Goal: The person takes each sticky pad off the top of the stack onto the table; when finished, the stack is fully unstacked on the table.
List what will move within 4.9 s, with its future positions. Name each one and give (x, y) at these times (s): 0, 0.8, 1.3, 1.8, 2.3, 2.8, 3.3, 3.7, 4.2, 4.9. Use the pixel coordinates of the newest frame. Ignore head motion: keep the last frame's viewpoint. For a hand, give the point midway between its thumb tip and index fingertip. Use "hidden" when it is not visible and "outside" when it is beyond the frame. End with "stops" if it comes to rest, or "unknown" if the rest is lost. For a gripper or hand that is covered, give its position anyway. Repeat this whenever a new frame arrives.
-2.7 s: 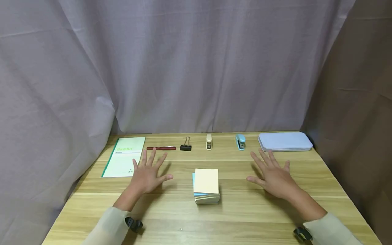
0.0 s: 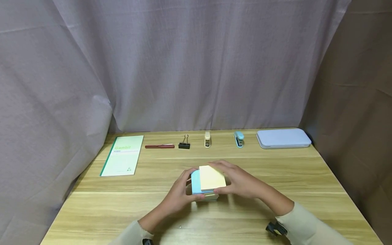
yellow sticky note pad: (212, 178) (228, 159) (225, 159) stops
blue sticky note pad: (197, 182) (197, 182) (197, 182) (197, 182) (197, 182) (197, 182) (197, 182) (204, 181) (207, 180) (233, 168)
right hand: (216, 175) (233, 158) (229, 157) (229, 157) (227, 157) (220, 165) (214, 178) (213, 178) (215, 178) (241, 165)

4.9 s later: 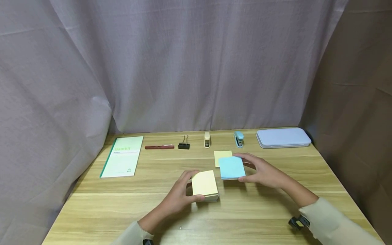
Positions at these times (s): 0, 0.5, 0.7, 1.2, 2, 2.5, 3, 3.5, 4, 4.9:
blue sticky note pad: (232, 168) (245, 159) stops
yellow sticky note pad: (205, 183) (205, 183) (205, 183) (205, 183) (205, 183) (205, 183) (205, 183) (205, 183) (223, 173) (270, 158)
right hand: (241, 165) (254, 157) (255, 156) (254, 157) (252, 157) (230, 171) (215, 180) (215, 180) (234, 170) (279, 157)

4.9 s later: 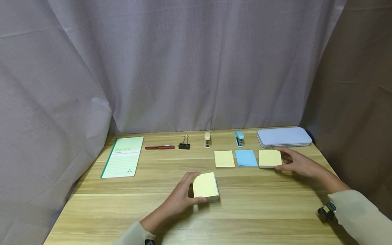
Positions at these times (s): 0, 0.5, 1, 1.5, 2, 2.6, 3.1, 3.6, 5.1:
yellow sticky note pad: (205, 185) (205, 185) (205, 185) (205, 185) (205, 185) (208, 184) (230, 175) (229, 181) (229, 180)
right hand: (279, 157) (280, 157) (279, 157) (252, 165) (218, 180) (215, 182) (237, 173) (236, 178) (212, 184)

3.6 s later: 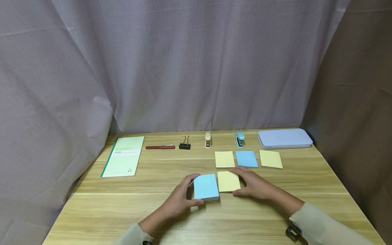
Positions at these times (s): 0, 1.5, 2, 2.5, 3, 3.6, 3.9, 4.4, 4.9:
blue sticky note pad: (206, 186) (207, 187) (215, 185) (244, 180) (254, 183) stops
right hand: (236, 179) (212, 185) (221, 182) (249, 178) (258, 179) (257, 179) (241, 179) (212, 185) (211, 186)

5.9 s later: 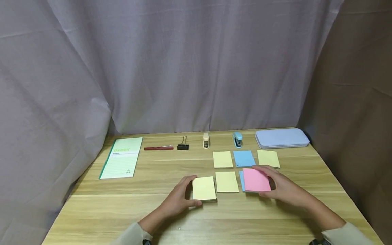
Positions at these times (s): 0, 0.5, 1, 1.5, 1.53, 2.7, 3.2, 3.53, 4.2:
pink sticky note pad: (256, 180) (278, 181) stops
yellow sticky note pad: (204, 189) (204, 189) (204, 189) (204, 189) (204, 189) (208, 188) (230, 205) (231, 212) (232, 213)
right hand: (260, 178) (280, 180) (280, 180) (251, 181) (248, 182) (215, 188) (235, 204) (236, 211) (231, 203)

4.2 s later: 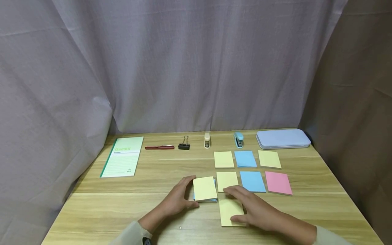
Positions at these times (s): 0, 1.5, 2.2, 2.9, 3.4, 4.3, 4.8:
yellow sticky note pad: (205, 189) (221, 191) (260, 208) (259, 213) stops
blue sticky note pad: hidden (204, 190) (204, 190) (204, 190) (204, 190) (207, 189) (235, 194)
right hand: (232, 202) (229, 189) (265, 207) (254, 197) (221, 186) (216, 188) (244, 192)

